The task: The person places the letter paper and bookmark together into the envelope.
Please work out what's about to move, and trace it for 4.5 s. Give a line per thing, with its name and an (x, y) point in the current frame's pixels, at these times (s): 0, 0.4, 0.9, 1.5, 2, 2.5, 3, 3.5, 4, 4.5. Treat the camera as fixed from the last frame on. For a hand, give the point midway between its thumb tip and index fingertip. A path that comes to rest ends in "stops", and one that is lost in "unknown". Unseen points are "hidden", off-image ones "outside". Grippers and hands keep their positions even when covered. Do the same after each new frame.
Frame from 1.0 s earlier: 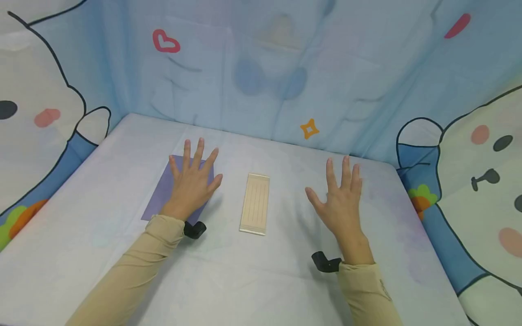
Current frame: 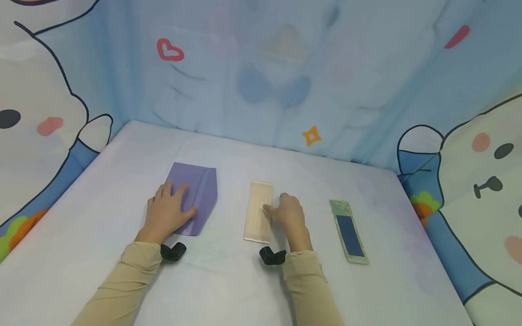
beige folded letter paper: (259, 212) (258, 211) (259, 211) (261, 210) (262, 207) (259, 201) (250, 194) (230, 193) (220, 194) (214, 197)
right hand: (288, 200) (280, 206) (280, 205) (286, 200) (287, 197) (284, 192) (275, 187) (258, 186) (248, 187) (242, 189)

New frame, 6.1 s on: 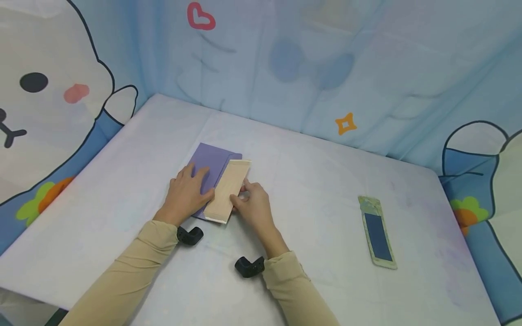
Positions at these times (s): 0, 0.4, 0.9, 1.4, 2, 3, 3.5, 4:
beige folded letter paper: (228, 191) (226, 190) (225, 190) (225, 191) (225, 191) (223, 199) (215, 216) hidden
purple envelope: (210, 179) (211, 180) (211, 180) (212, 183) (216, 185) (221, 188) stops
left hand: (226, 178) (227, 178) (227, 178) (228, 178) (231, 181) (236, 184) stops
right hand: (254, 186) (251, 187) (248, 186) (246, 190) (243, 192) (252, 185) stops

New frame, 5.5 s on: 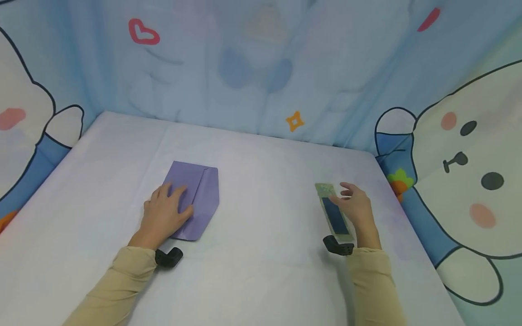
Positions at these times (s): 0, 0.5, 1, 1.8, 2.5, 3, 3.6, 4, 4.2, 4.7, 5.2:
green and blue bookmark: (334, 213) (332, 212) (329, 208) (326, 205) (323, 203) (321, 202) (323, 198) (322, 198) (321, 198) (316, 195) (313, 192)
right hand: (347, 189) (347, 197) (341, 198) unknown

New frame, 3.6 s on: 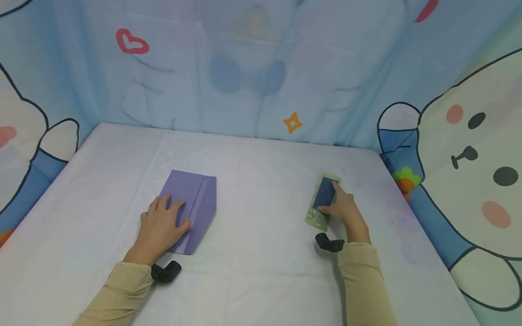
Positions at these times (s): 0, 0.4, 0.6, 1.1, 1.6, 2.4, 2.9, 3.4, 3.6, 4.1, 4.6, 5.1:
green and blue bookmark: (324, 201) (323, 200) (322, 201) (316, 198) (313, 195) (304, 192) (291, 190) (282, 190) (281, 189) (273, 187) (265, 187) (258, 186)
right hand: (339, 193) (343, 190) (342, 191) (340, 187) (338, 185) (329, 180) (317, 178) (308, 176) (306, 175) (300, 174) (291, 174) (286, 175)

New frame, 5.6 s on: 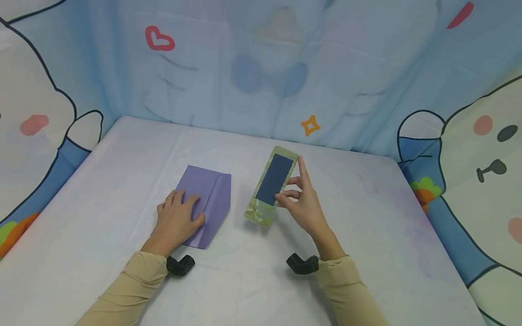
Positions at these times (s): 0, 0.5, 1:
green and blue bookmark: (272, 186) (264, 187) (259, 189)
right hand: (301, 177) (294, 179) (287, 182)

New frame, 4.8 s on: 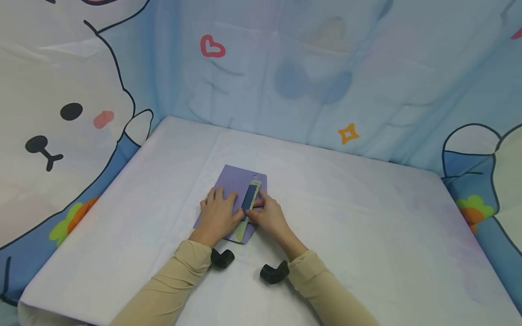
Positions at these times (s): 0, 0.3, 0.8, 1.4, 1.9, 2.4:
green and blue bookmark: (248, 207) (247, 207) (246, 208) (242, 216) (241, 219) (233, 232)
right hand: (268, 198) (264, 198) (275, 182) (268, 197) (266, 214) (268, 212)

